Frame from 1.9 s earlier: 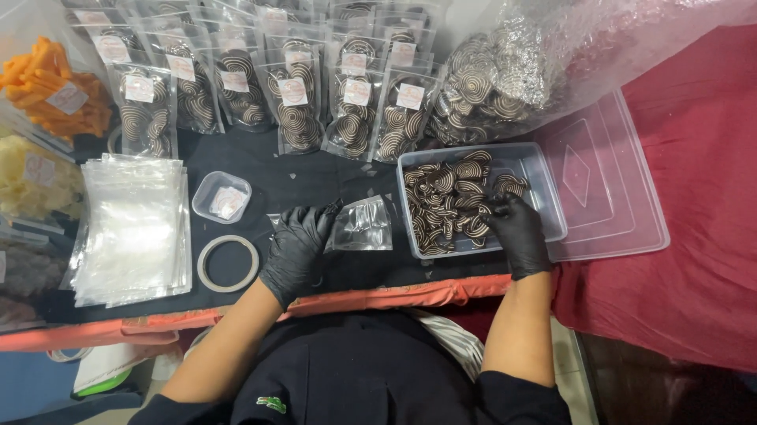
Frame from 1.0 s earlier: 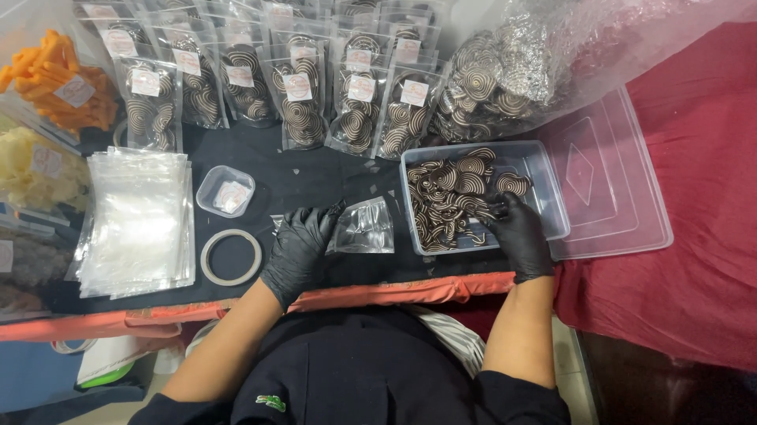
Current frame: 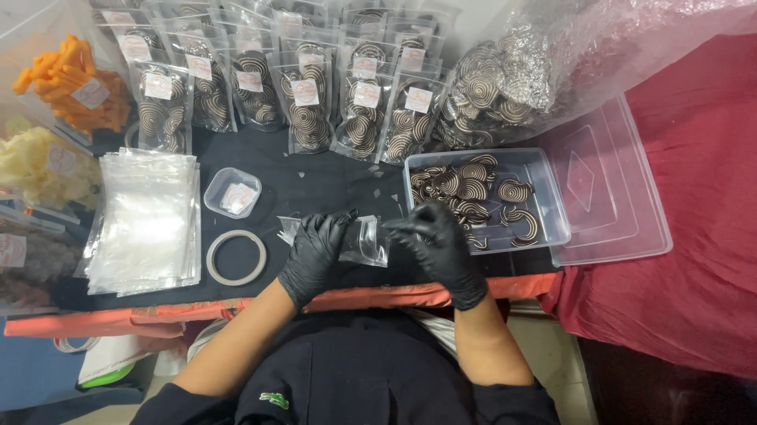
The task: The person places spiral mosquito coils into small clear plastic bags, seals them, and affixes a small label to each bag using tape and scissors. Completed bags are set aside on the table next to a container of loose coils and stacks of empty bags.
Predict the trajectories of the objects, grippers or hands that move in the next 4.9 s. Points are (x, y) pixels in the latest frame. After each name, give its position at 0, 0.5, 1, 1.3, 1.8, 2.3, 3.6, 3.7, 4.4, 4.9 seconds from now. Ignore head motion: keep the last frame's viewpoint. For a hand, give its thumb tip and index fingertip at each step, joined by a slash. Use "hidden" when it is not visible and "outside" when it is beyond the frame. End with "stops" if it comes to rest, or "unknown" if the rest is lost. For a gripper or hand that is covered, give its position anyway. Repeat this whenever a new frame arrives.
clear plastic zip bag: (347, 238) (348, 235) (360, 242) (353, 239) (347, 236) (346, 238) (362, 236) (366, 238) (369, 226) (382, 241)
round spiral coil: (512, 190) (512, 190) (512, 190) (512, 190) (512, 192) (479, 187) (408, 228) (382, 238) (382, 227) (388, 248)
left hand: (365, 268)/(355, 212) (361, 266)/(353, 207) (370, 270)/(367, 218) (373, 269)/(361, 210) (369, 262)/(349, 203) (369, 264)/(350, 204) (374, 262)/(369, 205) (378, 271)/(375, 209) (346, 225)/(337, 216) (362, 237)/(351, 229)
right hand: (408, 225)/(413, 213) (489, 215)/(490, 205) (385, 243)/(386, 228) (387, 236)/(387, 226) (516, 199)/(521, 178) (475, 190)/(478, 176) (426, 232)/(436, 210) (391, 250)/(391, 234) (416, 240)/(417, 231) (408, 257)/(406, 231)

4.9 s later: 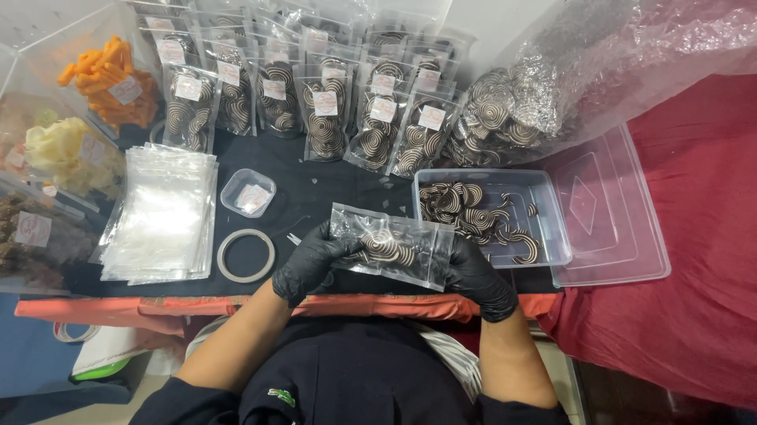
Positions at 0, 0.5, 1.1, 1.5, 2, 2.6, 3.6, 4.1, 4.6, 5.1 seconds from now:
clear plastic zip bag: (390, 247) (399, 261) (392, 261) (389, 271) (379, 274) (369, 274) (366, 285) (364, 281) (384, 254) (376, 253)
round spiral coil: (396, 253) (395, 265) (392, 259) (401, 271) (388, 273) (377, 263) (368, 284) (363, 286) (381, 258) (374, 256)
left hand: (370, 242)/(360, 234) (385, 289)/(373, 203) (383, 271)/(385, 245) (377, 272)/(384, 256) (380, 263)/(383, 258) (370, 281)/(374, 268) (382, 257)/(384, 265) (377, 256)/(380, 262) (333, 237)/(347, 230) (360, 248)/(358, 244)
right hand: (415, 262)/(415, 237) (408, 277)/(411, 254) (404, 274)/(405, 263) (410, 277)/(407, 265) (404, 271)/(405, 262) (393, 265)/(394, 252) (394, 266)/(387, 252) (381, 283)/(382, 257) (408, 261)/(409, 250) (404, 261)/(401, 247)

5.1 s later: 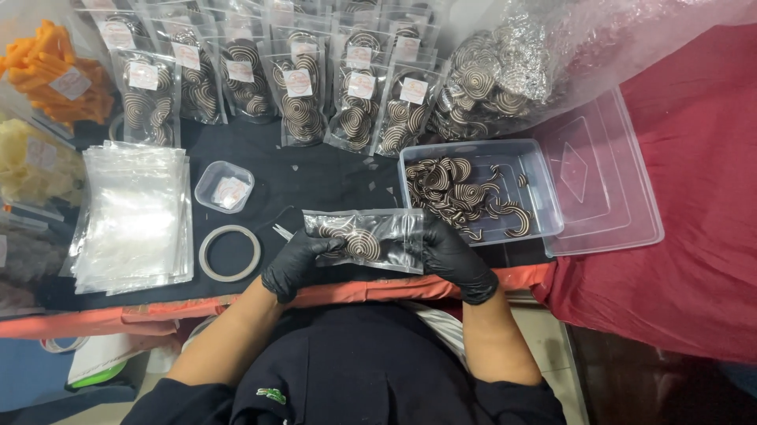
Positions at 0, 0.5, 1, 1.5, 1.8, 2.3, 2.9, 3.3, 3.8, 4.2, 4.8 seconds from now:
clear plastic zip bag: (364, 240) (352, 228) (357, 227) (352, 226) (352, 221) (361, 229) (352, 225) (364, 274) (367, 277) (358, 275) (351, 256)
round spiral coil: (362, 246) (352, 236) (358, 236) (355, 235) (356, 227) (363, 234) (356, 232) (369, 277) (369, 286) (361, 287) (350, 266)
round spiral coil: hidden hidden hidden (469, 162) (434, 211) (411, 222) (370, 212) (373, 249) (365, 258) (354, 261) (345, 240)
left hand: (348, 235)/(346, 231) (332, 232)/(331, 229) (336, 234)/(335, 228) (337, 231)/(334, 222) (336, 234)/(335, 230) (349, 238)/(343, 228) (340, 233)/(341, 222) (359, 287)/(363, 273) (371, 253)/(381, 267) (368, 300)/(378, 263) (356, 266)/(357, 245)
right hand: (394, 247)/(390, 232) (468, 200)/(478, 180) (490, 199)/(499, 182) (468, 169)/(483, 153) (451, 210)/(452, 196) (432, 221)/(432, 211) (394, 209)/(411, 222) (399, 249)/(407, 233) (379, 255)/(383, 242) (367, 259)/(375, 255) (470, 207)/(472, 181)

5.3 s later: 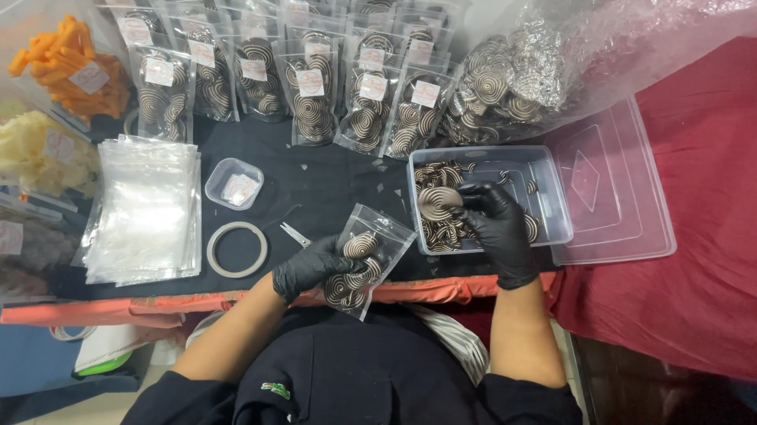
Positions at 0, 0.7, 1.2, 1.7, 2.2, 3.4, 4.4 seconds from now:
clear plastic zip bag: (364, 260) (369, 272) (359, 272) (358, 270) (358, 255) (351, 270) (358, 263)
round spiral coil: (360, 244) (366, 261) (358, 260) (357, 257) hidden hidden hidden
round spiral coil: (439, 203) (397, 253) (376, 267) (376, 263) (366, 246) (362, 256) (368, 257)
left hand: (369, 269)/(372, 248) (381, 289)/(385, 259) (368, 277)/(372, 245) (368, 280)/(369, 254) (364, 258)/(363, 234) (376, 270)/(366, 230) (360, 267)/(357, 237)
right hand: (450, 209)/(461, 185) (400, 251)/(399, 239) (399, 251)/(397, 250) (384, 254)/(391, 245) (469, 203)/(477, 181) (368, 256)/(375, 245) (386, 244)/(382, 234)

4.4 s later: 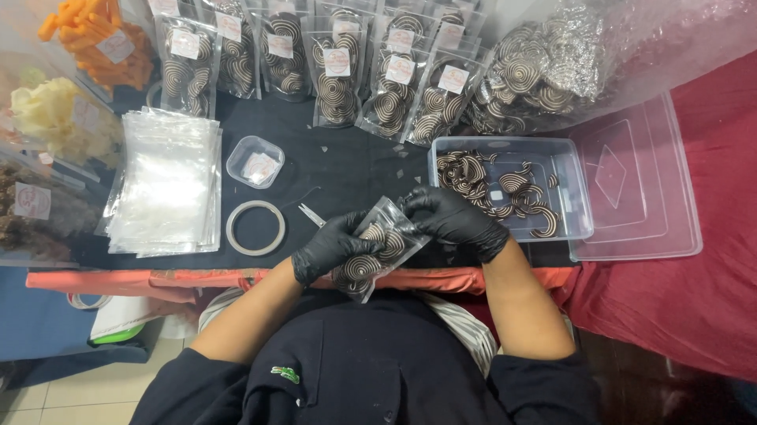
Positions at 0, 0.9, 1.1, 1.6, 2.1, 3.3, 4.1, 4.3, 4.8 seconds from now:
clear plastic zip bag: (378, 248) (359, 230) (369, 231) (367, 227) (387, 244) (382, 242) stops
round spiral coil: (389, 242) (370, 220) (381, 222) (378, 219) (399, 239) stops
round spiral coil: hidden hidden hidden (509, 161) (435, 195) hidden hidden hidden hidden
left hand: (380, 252)/(378, 222) (368, 235)/(362, 213) (380, 237)/(375, 212) (378, 235)/(372, 211) (384, 253)/(384, 222) (383, 251)/(382, 227) stops
right hand: (409, 231)/(405, 220) (500, 190)/(501, 183) (482, 197)/(492, 171) (507, 170)/(512, 158) (445, 194)/(441, 173) (503, 215)/(502, 203) (483, 180)/(474, 164) (469, 188)/(459, 175) (475, 190)/(479, 179)

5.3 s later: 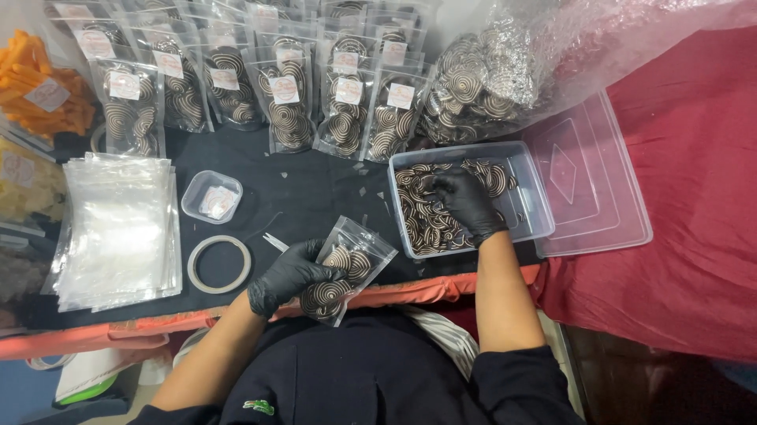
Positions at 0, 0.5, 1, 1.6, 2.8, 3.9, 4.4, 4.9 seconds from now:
small spiral coil: hidden hidden (447, 181) (396, 220) (364, 247) (356, 264) stops
right hand: (429, 194)/(426, 186) (411, 190)/(417, 186) (448, 185)/(448, 181) (396, 224)/(392, 218) (370, 247)/(362, 235) (363, 264)/(357, 253) (389, 215)/(388, 209) (439, 235)/(437, 219)

